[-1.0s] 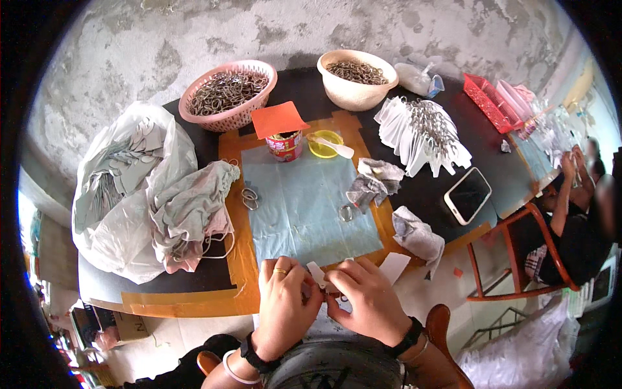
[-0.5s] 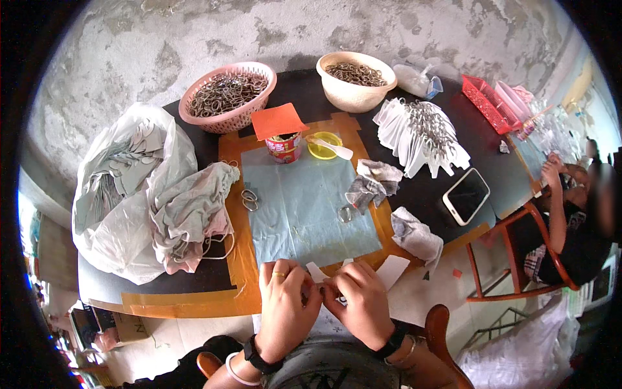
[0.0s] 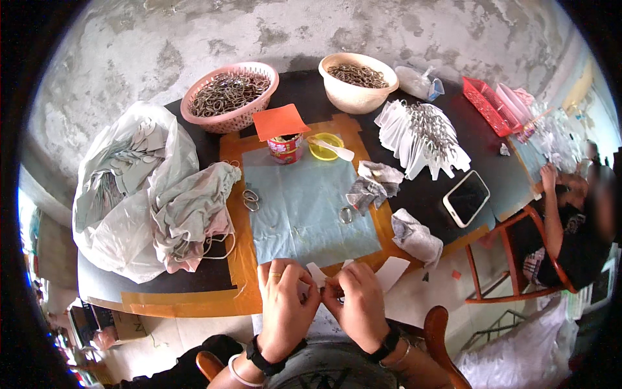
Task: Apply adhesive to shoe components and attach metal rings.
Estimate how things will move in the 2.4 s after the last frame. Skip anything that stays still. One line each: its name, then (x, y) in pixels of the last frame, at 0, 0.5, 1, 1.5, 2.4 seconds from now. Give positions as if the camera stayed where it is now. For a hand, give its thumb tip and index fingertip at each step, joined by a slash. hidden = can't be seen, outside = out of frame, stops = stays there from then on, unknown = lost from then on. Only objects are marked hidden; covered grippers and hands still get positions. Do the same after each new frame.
white shoe upper piece with tabs: (330, 280) (328, 279) (332, 284) (347, 280) (341, 281)
left hand: (311, 289)/(306, 285) (314, 295)/(319, 285) (305, 305)/(321, 285) (301, 304)/(318, 282) (309, 284)/(308, 259)
right hand: (330, 287)/(339, 285) (331, 285)/(337, 283) (340, 290)/(341, 274) (331, 311)/(329, 285) (358, 302)/(366, 268)

